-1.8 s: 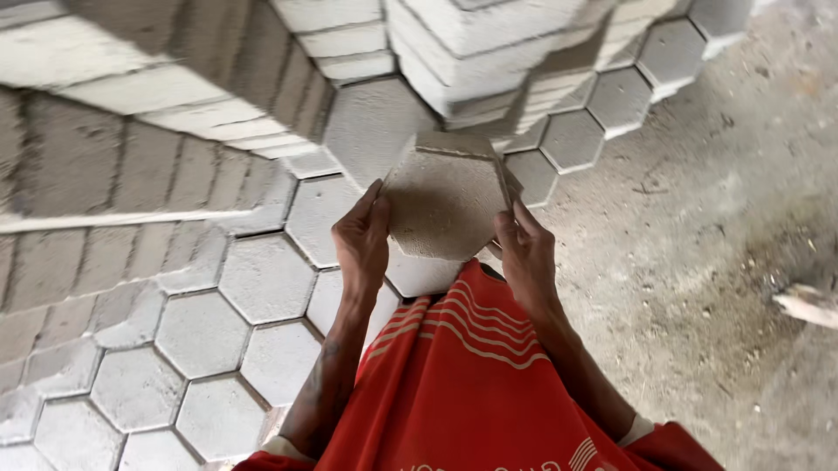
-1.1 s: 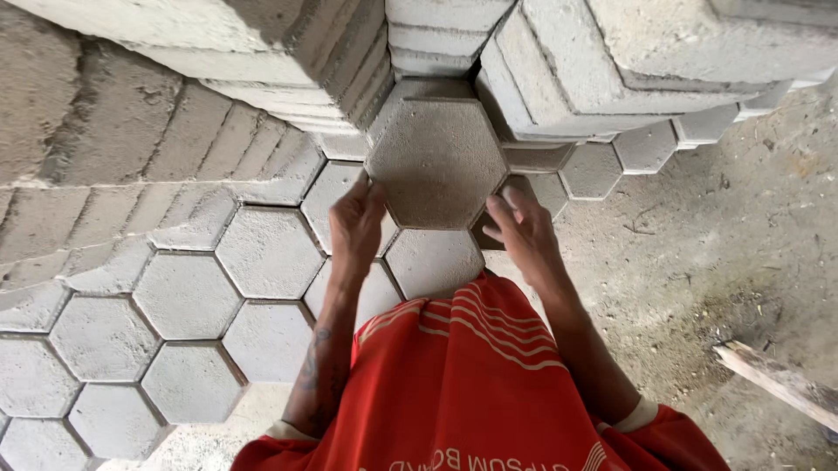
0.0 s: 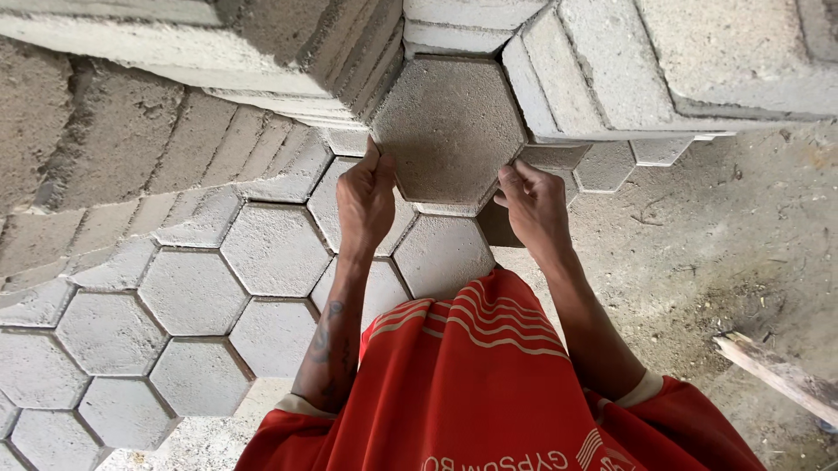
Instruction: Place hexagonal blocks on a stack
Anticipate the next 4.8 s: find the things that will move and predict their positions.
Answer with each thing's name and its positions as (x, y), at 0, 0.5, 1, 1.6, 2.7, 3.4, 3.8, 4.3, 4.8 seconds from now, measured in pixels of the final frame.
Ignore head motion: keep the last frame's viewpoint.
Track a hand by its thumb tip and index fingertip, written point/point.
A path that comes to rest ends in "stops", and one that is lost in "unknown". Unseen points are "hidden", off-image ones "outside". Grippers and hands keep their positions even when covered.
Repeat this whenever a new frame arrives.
hexagonal concrete block: (448, 130) (447, 131) (459, 160) (459, 160) (459, 160) (459, 160) (459, 160) (459, 160) hidden
hexagonal concrete block: (499, 225) (499, 225) (499, 225) (499, 225) (524, 230) (535, 242) (577, 275) (508, 242) (491, 218)
left hand: (382, 158)/(387, 150) (395, 171)/(389, 149) (466, 281)/(431, 249) (498, 318)/(499, 302) (529, 261)/(506, 259) (524, 272)/(500, 256) (550, 303)/(524, 286) (465, 297)/(445, 267) (462, 287)/(413, 237)
right hand: (502, 170)/(509, 162) (497, 177)/(503, 163) (513, 280)/(510, 250) (566, 272)/(563, 258) (551, 212)/(551, 201) (555, 225)/(559, 203) (615, 274)/(616, 245) (613, 270)/(597, 206) (566, 291)/(596, 212)

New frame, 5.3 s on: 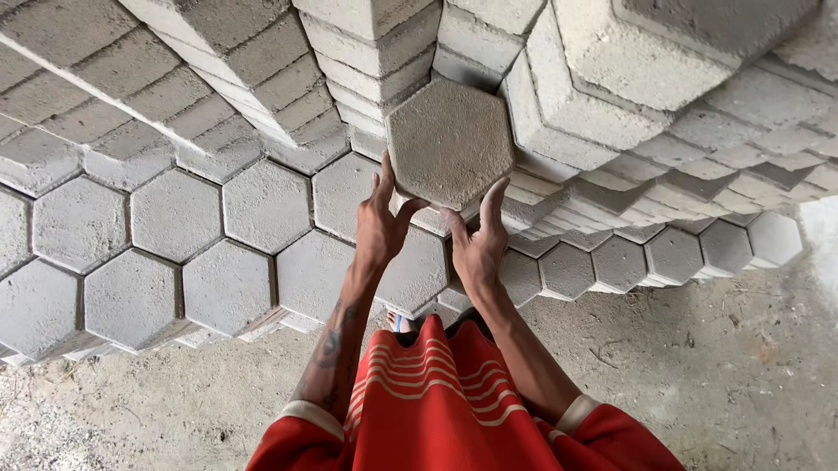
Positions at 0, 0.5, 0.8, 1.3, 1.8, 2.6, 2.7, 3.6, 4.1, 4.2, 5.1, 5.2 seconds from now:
hexagonal concrete block: (449, 143) (447, 121) (446, 122) (445, 119) (445, 120) hidden hidden hidden hidden hidden (434, 92) (434, 92)
hexagonal concrete block: (469, 262) (469, 262) (469, 262) (469, 262) (469, 262) (469, 262) (469, 262) (475, 271) (476, 278) (477, 280) (493, 294) (483, 262)
left hand: (431, 202)/(386, 151) (427, 178)/(382, 126) (431, 184)/(382, 132) (417, 164)/(393, 136) (408, 171)/(384, 141) (480, 304)/(484, 295) (487, 321)/(487, 311) (462, 301)/(453, 299) (463, 305)/(448, 298) (461, 303)/(447, 296) (443, 305)/(425, 281) (430, 269)/(411, 242)
right hand: (447, 208)/(504, 177) (438, 181)/(493, 150) (441, 190)/(497, 156) (463, 188)/(493, 159) (461, 184)/(478, 159) (524, 279)/(514, 270) (524, 289)/(522, 284) (501, 284)/(522, 270) (482, 265)/(490, 253) (489, 266)/(497, 256) (547, 310)/(550, 275) (542, 286)/(548, 243)

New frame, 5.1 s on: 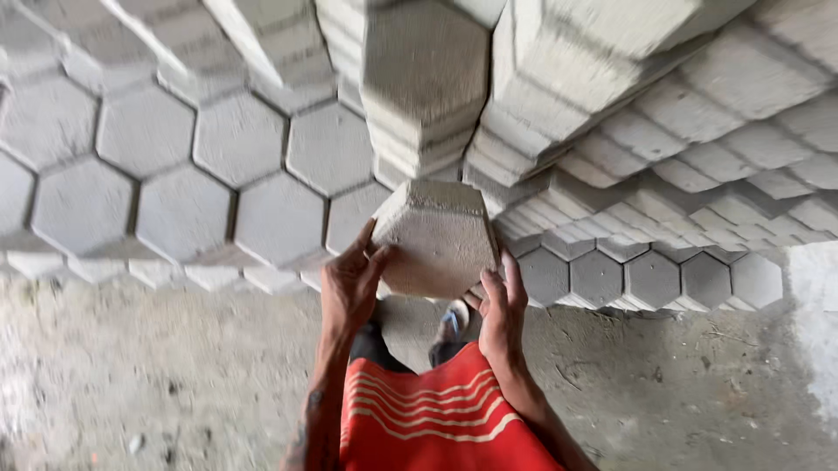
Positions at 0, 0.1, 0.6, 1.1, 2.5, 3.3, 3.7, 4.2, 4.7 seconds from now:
hexagonal concrete block: (435, 242) (427, 199) (426, 94) (433, 69) (428, 36) (418, 68) (428, 68) (435, 38) (433, 24)
left hand: (386, 251)/(373, 225) (374, 204)/(361, 175) (383, 57)/(369, 36) (391, 134)/(349, 43) (367, 24)/outside (350, 116)/(332, 65) (377, 129)/(342, 30) (390, 97)/(350, 9) (382, 76)/outside
right hand: (488, 271)/(502, 243) (480, 235)/(499, 200) (456, 124)/(504, 111) (418, 150)/(487, 119) (422, 127)/(465, 85) (407, 146)/(492, 92) (391, 152)/(478, 125) (410, 115)/(480, 82) (408, 102)/(478, 74)

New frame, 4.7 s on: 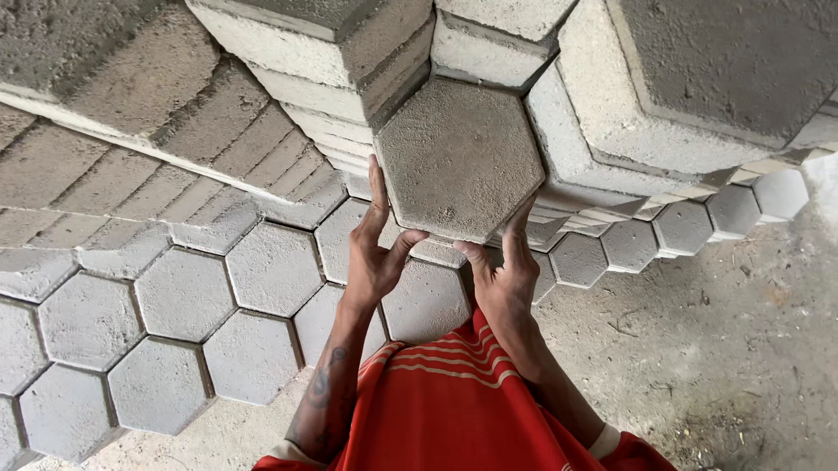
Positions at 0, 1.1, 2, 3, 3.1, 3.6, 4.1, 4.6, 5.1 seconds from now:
hexagonal concrete block: (458, 158) (463, 179) stops
hexagonal concrete block: hidden (482, 284) (482, 284) (484, 300) (484, 299) (485, 301) (505, 326) (541, 369) (549, 356)
left hand: (431, 234)/(376, 165) (411, 316)/(408, 291) (516, 365)/(513, 351) (471, 322)/(476, 323) (473, 320)/(477, 324) (464, 319)/(468, 313) (473, 349)/(472, 341) (504, 388)/(483, 375) (473, 348)/(438, 318)
right hand: (459, 242)/(523, 198) (512, 321)/(510, 299) (593, 378)/(587, 355) (503, 302)/(506, 309) (504, 305)/(509, 314) (490, 267)/(493, 278) (541, 308)/(528, 315) (584, 346)/(563, 323) (617, 349)/(601, 275)

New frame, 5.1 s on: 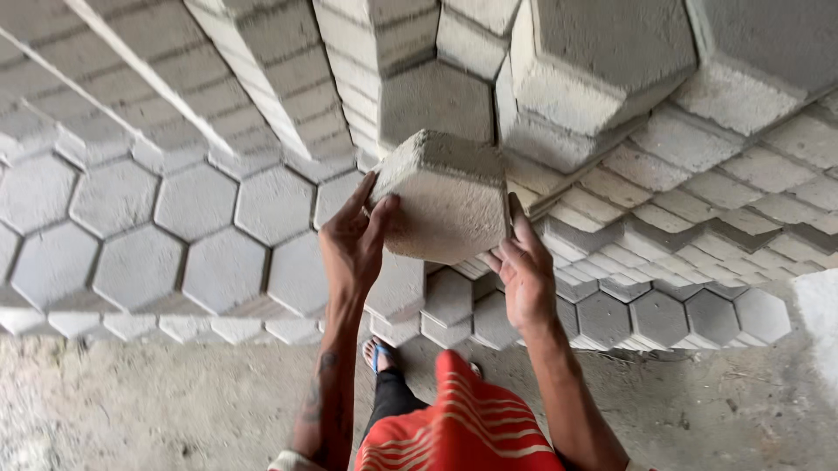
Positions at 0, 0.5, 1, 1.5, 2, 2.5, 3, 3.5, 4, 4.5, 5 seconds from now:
hexagonal concrete block: (441, 199) (419, 129) (423, 98) (422, 46) (409, 37) (420, 69) (404, 94) (409, 85) (419, 62) (424, 44) (427, 60)
left hand: (392, 203)/(374, 181) (384, 95)/(353, 92) (408, 183)/(368, 114) (401, 138)/(368, 71) (359, 86)/(344, 42) (378, 84)/(364, 47) (351, 140)/(342, 125) (379, 173)/(347, 100) (391, 147)/(364, 87) (384, 115)/(369, 60) (366, 68)/(369, 51)
right hand: (506, 239)/(515, 198) (484, 143)/(523, 131) (429, 191)/(482, 162) (421, 154)/(473, 126) (425, 148)/(471, 120) (435, 172)/(458, 139) (464, 178)/(497, 141) (432, 190)/(491, 144) (433, 171)/(473, 139) (433, 160)/(470, 134) (434, 162)/(472, 131)

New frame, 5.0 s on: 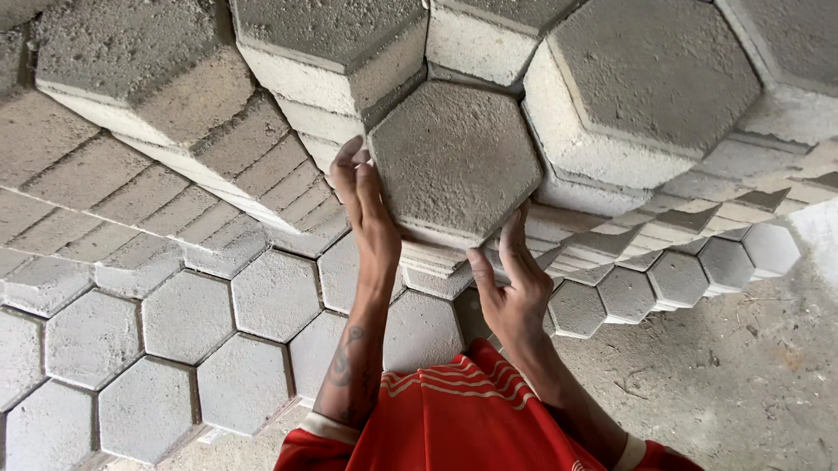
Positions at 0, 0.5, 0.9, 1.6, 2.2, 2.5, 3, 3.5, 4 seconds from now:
hexagonal concrete block: (454, 158) (450, 210) (460, 199) (466, 190) (454, 153) (454, 158) (452, 211) (465, 202) (455, 205)
left hand: (368, 168)/(362, 141) (413, 301)/(369, 258) (421, 294)/(359, 218) (450, 277)/(383, 207) (423, 237)/(371, 160) (351, 200)/(358, 150) (383, 302)/(353, 219) (445, 304)/(384, 205) (396, 251)/(380, 200)
right hand: (474, 253)/(513, 212) (534, 279)/(553, 240) (500, 278)/(528, 242) (489, 278)/(534, 238) (463, 244)/(505, 212) (470, 251)/(512, 215) (535, 302)/(542, 253) (508, 283)/(495, 246) (512, 268)/(489, 245)

